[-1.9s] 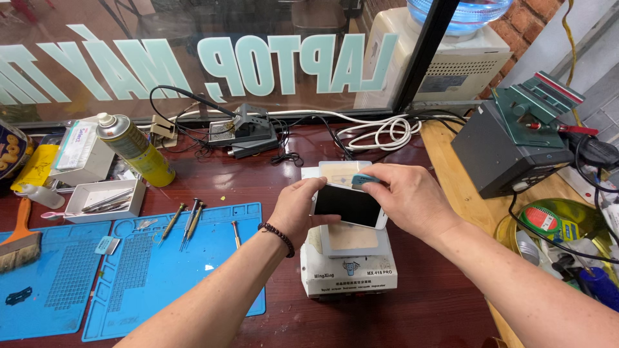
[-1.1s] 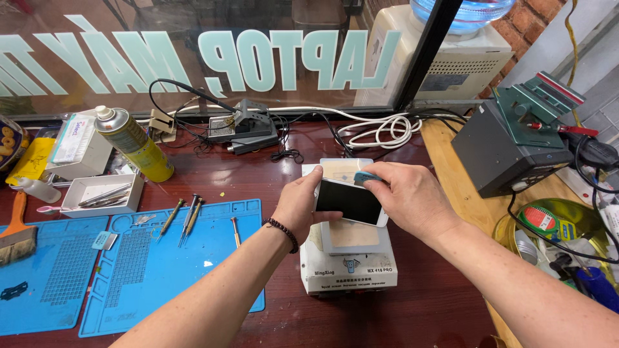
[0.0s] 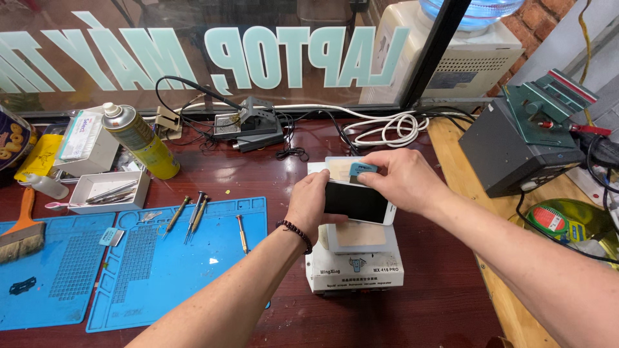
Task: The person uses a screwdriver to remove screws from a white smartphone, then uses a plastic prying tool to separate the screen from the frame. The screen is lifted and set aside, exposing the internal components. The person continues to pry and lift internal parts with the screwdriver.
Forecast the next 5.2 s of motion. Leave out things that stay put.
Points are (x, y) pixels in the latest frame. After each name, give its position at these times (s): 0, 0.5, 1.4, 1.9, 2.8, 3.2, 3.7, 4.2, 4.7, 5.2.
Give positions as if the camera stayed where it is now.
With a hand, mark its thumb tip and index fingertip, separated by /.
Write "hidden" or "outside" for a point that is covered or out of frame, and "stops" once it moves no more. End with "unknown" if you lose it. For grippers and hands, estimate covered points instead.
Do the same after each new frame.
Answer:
blue-handled flat prying tool: (362, 171) (340, 183) (336, 180) (345, 168) (389, 181) (386, 182) (381, 186) (383, 175) (380, 175) (391, 164)
left hand: (325, 170)/(336, 178) (327, 170)/(339, 183) (323, 172)/(339, 183) (325, 173)/(339, 182) (337, 175)/(338, 185) (336, 176)/(338, 184) (336, 178)/(338, 183) (335, 181)/(337, 186) (335, 180)/(337, 186) (332, 190)/(336, 178)
right hand: (361, 177)/(358, 166) (355, 189)/(346, 179) (346, 188)/(340, 176) (343, 178)/(339, 176) (391, 187)/(387, 176) (388, 188)/(385, 177) (385, 192)/(380, 181) (384, 184)/(380, 172) (376, 185)/(372, 179) (387, 168)/(380, 164)

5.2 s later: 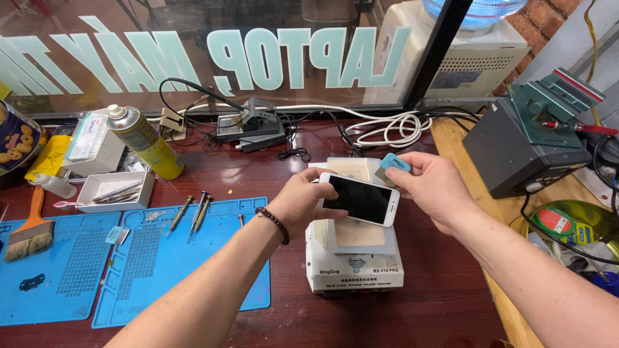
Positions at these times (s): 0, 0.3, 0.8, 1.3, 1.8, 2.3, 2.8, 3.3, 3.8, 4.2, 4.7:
white smartphone: (359, 199) (360, 189) (356, 182) (351, 197) stops
blue-handled flat prying tool: (393, 164) (397, 171) (413, 165) (389, 175) (391, 174) (389, 173) (383, 183) (405, 160) (396, 173) (388, 173) (388, 174)
left hand: (333, 191)/(338, 179) (332, 159)/(338, 161) (343, 191)/(357, 175) (342, 195)/(330, 187) (347, 182)/(338, 183) stops
right hand: (388, 169)/(382, 164) (395, 174)/(387, 173) (409, 173)/(406, 162) (389, 180)/(385, 172) (396, 179)/(388, 172) (393, 177)/(386, 171) (396, 190)/(385, 175) (409, 168)/(406, 151) (396, 179)/(392, 165) (391, 178)/(385, 167) (390, 180)/(385, 168)

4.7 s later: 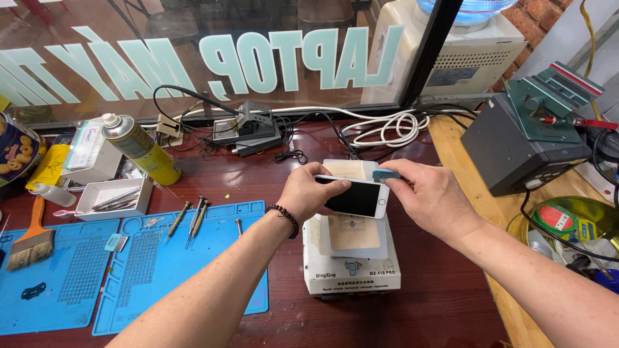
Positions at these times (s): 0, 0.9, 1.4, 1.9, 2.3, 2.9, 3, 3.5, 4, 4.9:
blue-handled flat prying tool: (384, 175) (358, 180) (357, 176) (362, 175) (365, 170) (363, 166) (353, 166) (333, 169) stops
left hand: (348, 184)/(333, 185) (348, 185)/(335, 186) (350, 186)/(336, 186) (352, 188)/(338, 187) (354, 193)/(338, 191) (314, 170)/(334, 179) (314, 170)/(335, 178) (317, 170)/(333, 179) (318, 169)/(336, 180) (320, 175)/(336, 180)
right hand: (386, 180)/(381, 169) (372, 187)/(364, 175) (364, 179)/(361, 173) (367, 182)/(367, 174) (369, 185)/(364, 182) (364, 173)/(357, 162) (358, 171)/(352, 160) (343, 172)/(335, 163) (343, 176)/(337, 167) (338, 175)/(335, 171)

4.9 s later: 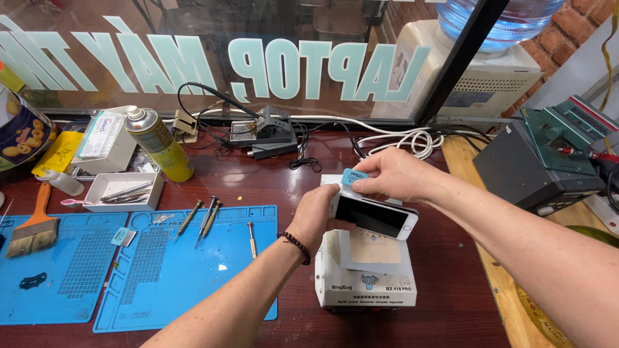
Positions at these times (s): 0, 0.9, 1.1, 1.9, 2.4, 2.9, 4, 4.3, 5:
white smartphone: (372, 215) (355, 184) (367, 187) (369, 180) (381, 176) (378, 186) (379, 177) (392, 165) (367, 195)
blue-handled flat prying tool: (353, 179) (408, 238) stops
left hand: (334, 185)/(349, 191) (316, 173)/(330, 179) (335, 179)/(343, 181) (372, 180)/(370, 157) (378, 161)/(389, 158) (372, 161)/(386, 155) (393, 169)/(363, 169) (386, 187)/(368, 181) (371, 191)/(363, 163)
right hand: (354, 187)/(350, 182) (405, 192)/(405, 197) (396, 157)/(394, 154) (356, 210)/(369, 129) (356, 187)/(395, 130) (392, 178)/(414, 145) (404, 180)/(365, 194) (396, 169)/(381, 173) (371, 211)/(361, 181)

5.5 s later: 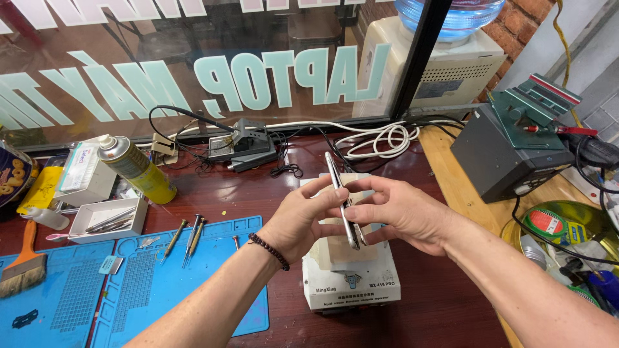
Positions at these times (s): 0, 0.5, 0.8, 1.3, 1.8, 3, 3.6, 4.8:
white smartphone: (343, 200) (343, 201) (343, 200) (328, 205) (339, 208) (344, 202) (337, 201) (337, 211)
left hand: (341, 192)/(350, 181) (339, 191)/(348, 183) (342, 193)/(348, 178) (328, 182)/(342, 184) (328, 209)/(337, 191) (335, 230)/(343, 200) (336, 207)/(338, 196) (337, 226)/(336, 210)
right hand: (348, 210)/(339, 190) (346, 214)/(337, 190) (352, 215)/(336, 188) (352, 213)/(335, 189) (364, 202)/(347, 197) (386, 186)/(361, 189) (374, 201)/(353, 189) (363, 201)/(343, 197)

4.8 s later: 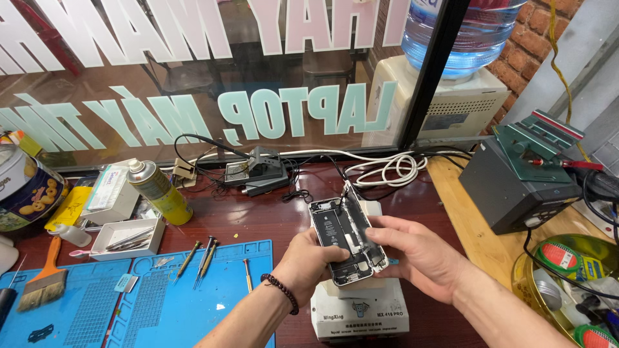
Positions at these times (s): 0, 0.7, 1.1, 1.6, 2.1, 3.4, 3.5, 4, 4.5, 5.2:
white smartphone: (345, 238) (349, 238) (352, 239) (354, 227) (352, 238) (371, 242) (372, 242) (363, 243) (353, 242) (362, 247)
left hand: (345, 253)/(345, 236) (333, 237)/(341, 235) (323, 227)/(336, 232) (331, 234)/(332, 228) (346, 264)/(332, 268) (342, 207)/(345, 211) (341, 207)/(344, 217) (333, 206)/(332, 222) (282, 230)/(285, 230) (192, 265)/(193, 258)
right hand: (371, 228)/(352, 223) (381, 228)/(361, 228) (379, 228)/(360, 230) (381, 207)/(363, 208) (369, 210)/(356, 210) (389, 215)/(392, 208) (388, 216)/(393, 209) (378, 216)/(385, 205) (371, 211)/(367, 204) (383, 215)/(381, 207)

